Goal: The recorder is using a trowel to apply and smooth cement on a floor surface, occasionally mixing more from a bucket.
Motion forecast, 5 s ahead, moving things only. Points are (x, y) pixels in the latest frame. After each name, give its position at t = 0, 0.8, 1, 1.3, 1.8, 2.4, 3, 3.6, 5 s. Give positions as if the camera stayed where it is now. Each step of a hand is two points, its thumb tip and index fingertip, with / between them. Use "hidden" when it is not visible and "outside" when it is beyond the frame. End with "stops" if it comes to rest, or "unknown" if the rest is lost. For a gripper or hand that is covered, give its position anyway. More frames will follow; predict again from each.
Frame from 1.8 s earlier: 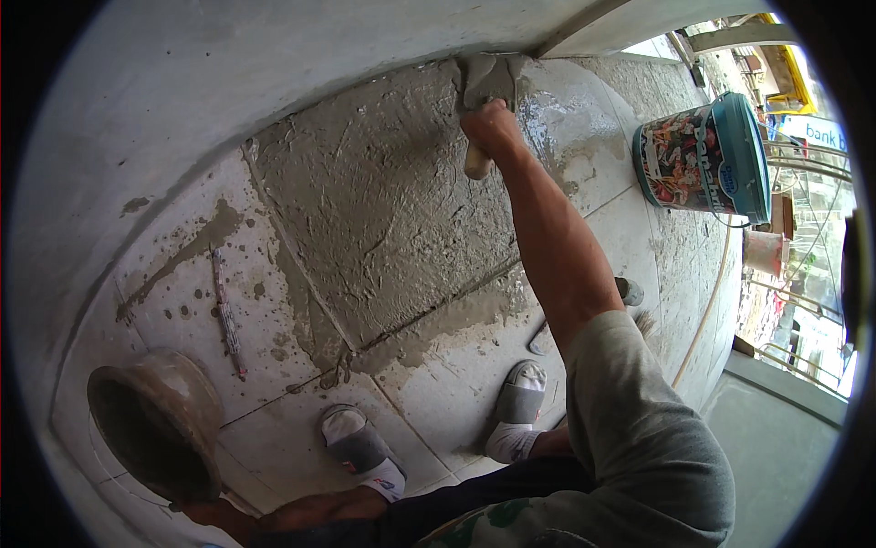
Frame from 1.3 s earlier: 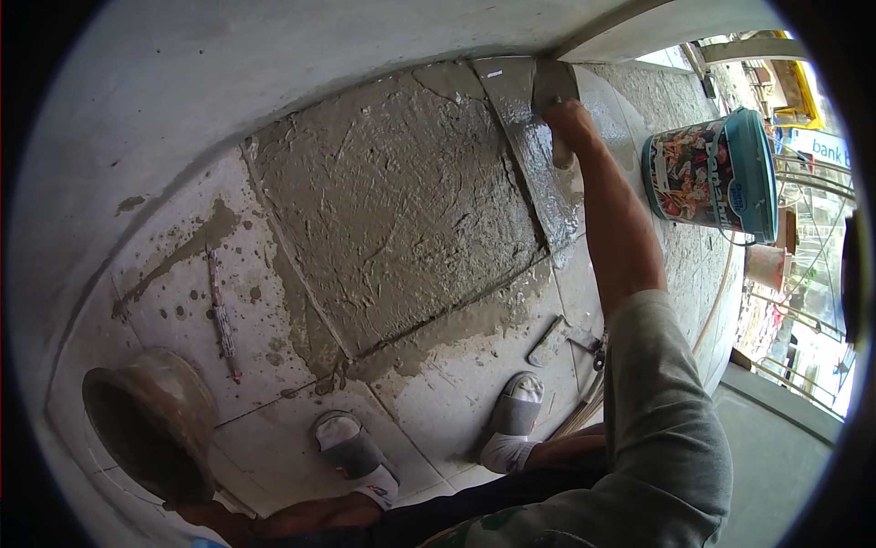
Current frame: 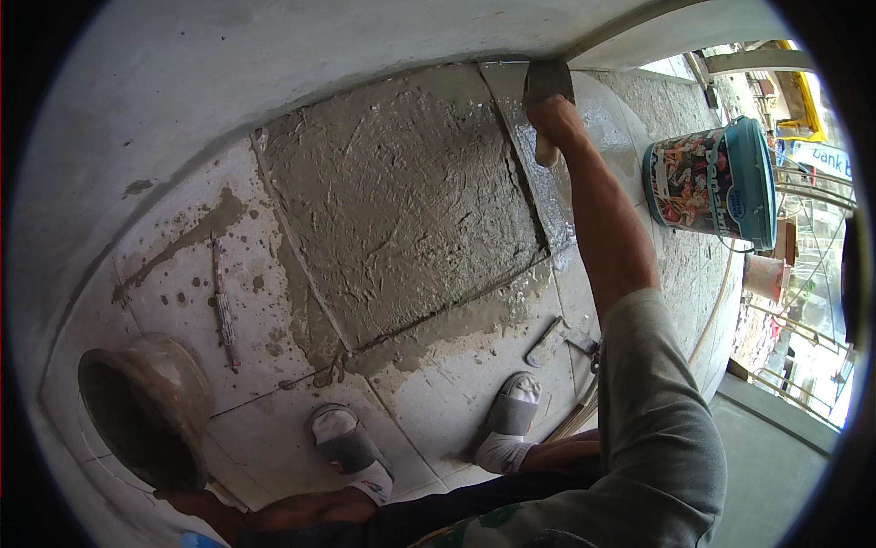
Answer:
wooden-handled trowel: (549, 101) (503, 118) (518, 110) (470, 121) (461, 123) (426, 130) (363, 172) (338, 174) (405, 139)
cement-coated bucket with wire handle: hidden hidden hidden hidden (142, 422) (150, 409) stops
right hand: (536, 120)/(542, 115) (513, 150)/(518, 139) (515, 148)/(524, 132) (466, 143)/(472, 143) (454, 148)/(465, 138) (417, 159)/(430, 151) (381, 207)/(392, 187) (350, 204)/(363, 184) (396, 162)/(410, 157)

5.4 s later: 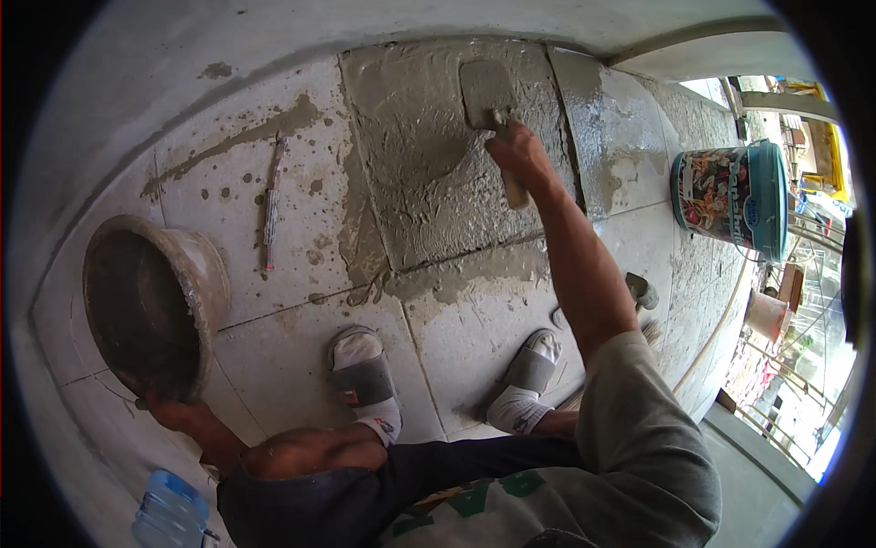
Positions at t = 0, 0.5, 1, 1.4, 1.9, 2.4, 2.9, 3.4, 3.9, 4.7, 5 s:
wooden-handled trowel: (494, 118) (506, 183) (510, 175) (464, 174) (523, 196) (509, 194) (608, 136) (627, 241) (572, 255) (584, 296) (547, 275)
cement-coated bucket with wire handle: (155, 307) (153, 297) (148, 295) (146, 297) (146, 296) (154, 289) (151, 288) (150, 286) (149, 290) stops
left hand: (153, 386)/(151, 376) (145, 373)/(150, 367) (141, 374)/(147, 367) (147, 370)/(144, 372) (141, 371)/(143, 365) (146, 365)/(142, 357) (143, 363)/(147, 360) (168, 370)/(141, 363) (159, 370)/(143, 369) (162, 345)/(142, 343) (160, 341)/(140, 336)
right hand: (497, 142)/(503, 134) (508, 225)/(518, 213) (512, 214)/(520, 201) (475, 214)/(477, 200) (519, 234)/(527, 222) (521, 238)/(523, 221) (618, 164)/(617, 158) (636, 275)/(635, 258) (588, 283)/(590, 275) (562, 320)/(577, 316) (523, 308)/(536, 309)

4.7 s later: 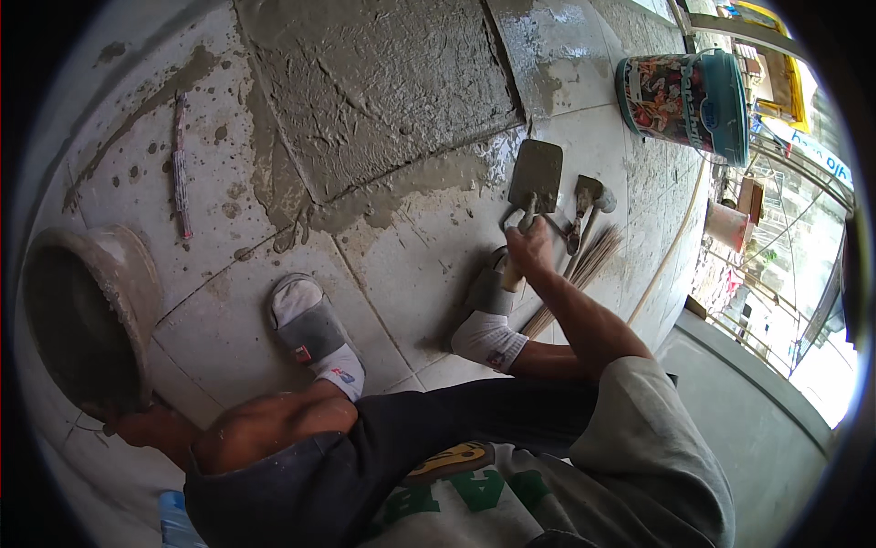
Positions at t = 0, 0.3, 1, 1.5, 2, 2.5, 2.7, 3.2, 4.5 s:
wooden-handled trowel: (531, 203) (486, 183) (542, 181) (469, 229) (437, 242) (391, 263) (390, 199) (395, 212) (451, 105)
left hand: (115, 365)/(97, 370) (112, 361)/(93, 364) (125, 342)/(105, 342) (126, 395)/(106, 397) (111, 395)/(106, 399) (103, 401)/(105, 392) (103, 403)/(106, 389) (106, 402)/(107, 392) (102, 406)/(107, 399)
right hand: (511, 230)/(528, 225) (465, 222)/(480, 222) (519, 196)/(523, 200) (508, 241)/(512, 233) (476, 236)/(480, 229) (432, 257)/(438, 249) (431, 208)/(440, 203) (439, 216)/(447, 207) (469, 128)/(479, 127)

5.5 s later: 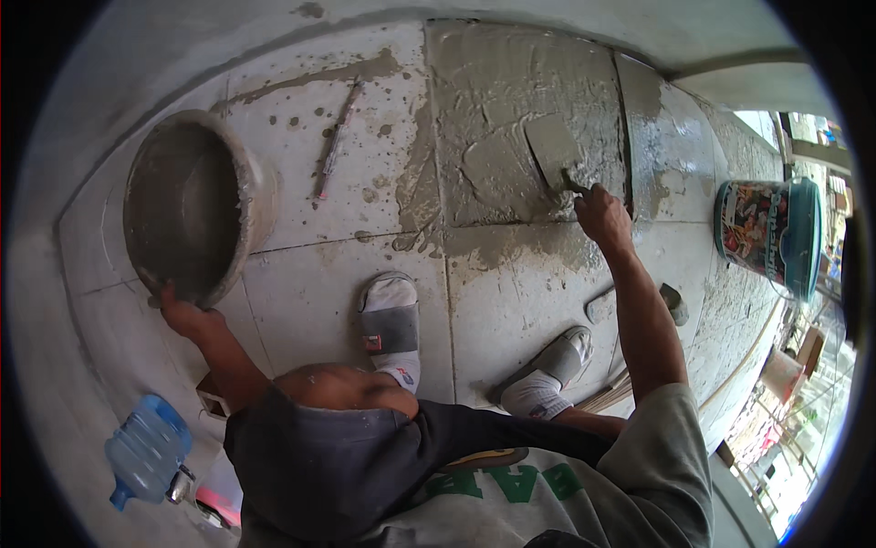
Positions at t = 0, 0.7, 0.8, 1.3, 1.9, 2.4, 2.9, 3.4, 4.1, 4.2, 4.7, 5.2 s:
wooden-handled trowel: (565, 177) (556, 57) (438, 3) (226, 100) (261, 81) (220, 120) (253, 70) (297, 70) (257, 132) (262, 132) (271, 195) (251, 124)
cement-coated bucket with wire handle: (196, 207) (194, 181) (195, 175) (202, 171) (209, 158) (220, 143) (215, 147) (216, 144) (221, 140) (225, 138) (223, 138) (215, 146)
left hand: (163, 282)/(165, 269) (163, 236)/(144, 231) (171, 230)/(147, 221) (178, 220)/(138, 203) (175, 206)/(135, 183) (191, 196)/(148, 166) (182, 191)/(140, 164) (172, 178)/(142, 157) (191, 181)/(148, 157) (198, 182)/(151, 155) (194, 186)/(149, 163) (179, 191)/(142, 171)
right hand: (582, 196)/(596, 198) (579, 113)/(585, 87) (499, 64)/(489, 28) (274, 112)/(255, 93) (321, 91)/(289, 72) (268, 132)/(245, 111) (325, 80)/(276, 64) (362, 82)/(327, 60) (289, 166)/(287, 149) (291, 173)/(289, 153) (277, 217)/(285, 199) (292, 147)/(287, 125)

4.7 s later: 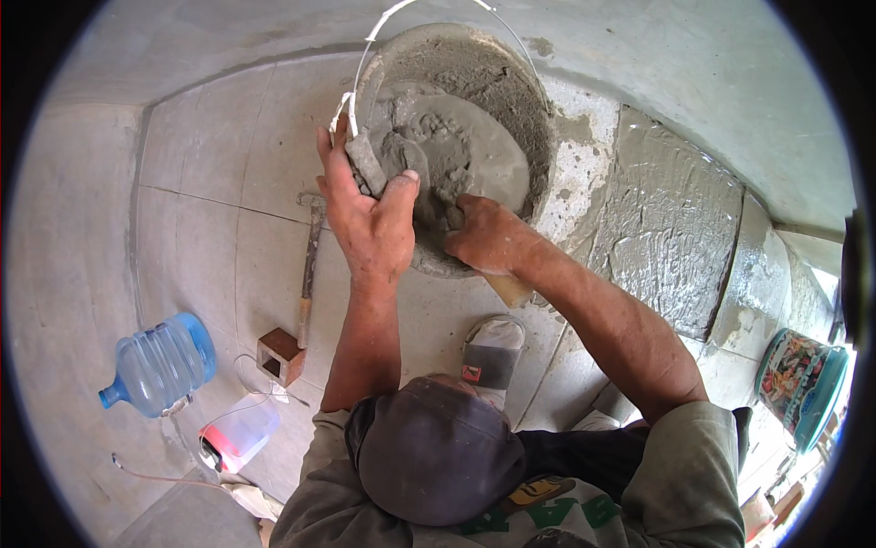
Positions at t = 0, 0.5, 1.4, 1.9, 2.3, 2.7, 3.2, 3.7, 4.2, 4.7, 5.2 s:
wooden-handled trowel: (452, 212) (458, 136) (457, 142) (462, 133) (448, 126) (444, 115) (446, 162) (451, 190) (452, 195) (681, 202) (692, 288)
cement-coated bucket with wire handle: (454, 148) (435, 147) (434, 146) (427, 147) (430, 143) (427, 142) (424, 145) (428, 144) (424, 147) (362, 150) (344, 156)
left hand: (406, 179)/(347, 122) (380, 173)/(328, 124) (376, 169)/(323, 126) (370, 167)/(321, 129) (371, 166)/(325, 128) (369, 163)/(327, 127) (371, 170)/(323, 132) (379, 171)/(329, 128) (364, 174)/(321, 135) (287, 186)/(280, 174) (290, 187)/(244, 190)
right hand: (457, 239)/(460, 220) (494, 181)/(494, 156) (488, 194)/(489, 178) (494, 181)/(496, 169) (485, 186)/(489, 172) (475, 166)/(483, 154) (458, 206)/(459, 182) (456, 213)/(460, 194) (457, 227)/(461, 217) (695, 261)/(690, 250) (681, 329)/(689, 319)

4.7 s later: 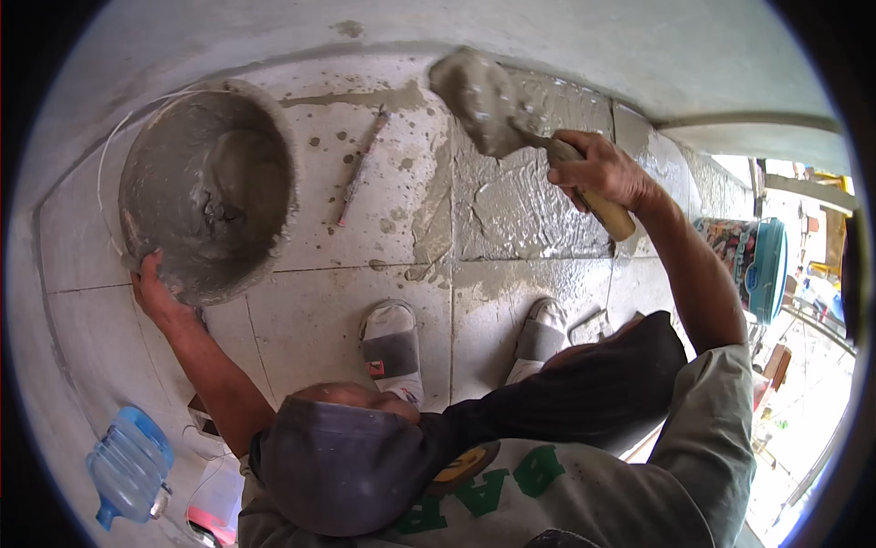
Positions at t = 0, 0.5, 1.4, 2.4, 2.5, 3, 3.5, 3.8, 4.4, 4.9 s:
wooden-handled trowel: (520, 130) (578, 211) (555, 173) (556, 142) (524, 165) (572, 137) (531, 216) (531, 135) (515, 118) (516, 221)
cement-coated bucket with wire handle: (208, 192) (197, 203) (197, 203) (195, 204) (193, 206) (193, 210) (199, 203) (199, 206) (198, 208) (202, 200)
left hand: (152, 252)/(147, 241) (157, 251)/(123, 269) (176, 245)/(144, 248) (172, 248)/(146, 251) (170, 250)/(145, 253) (173, 254)/(147, 257) (175, 250)/(153, 253) stops
right hand: (553, 183)/(549, 173) (581, 254)/(586, 242) (578, 200)/(579, 193) (562, 160)/(555, 167) (538, 186)/(538, 185) (581, 151)/(578, 163) (549, 230)/(550, 230) (545, 153)/(542, 157) (536, 130)/(528, 125) (547, 231)/(542, 230)

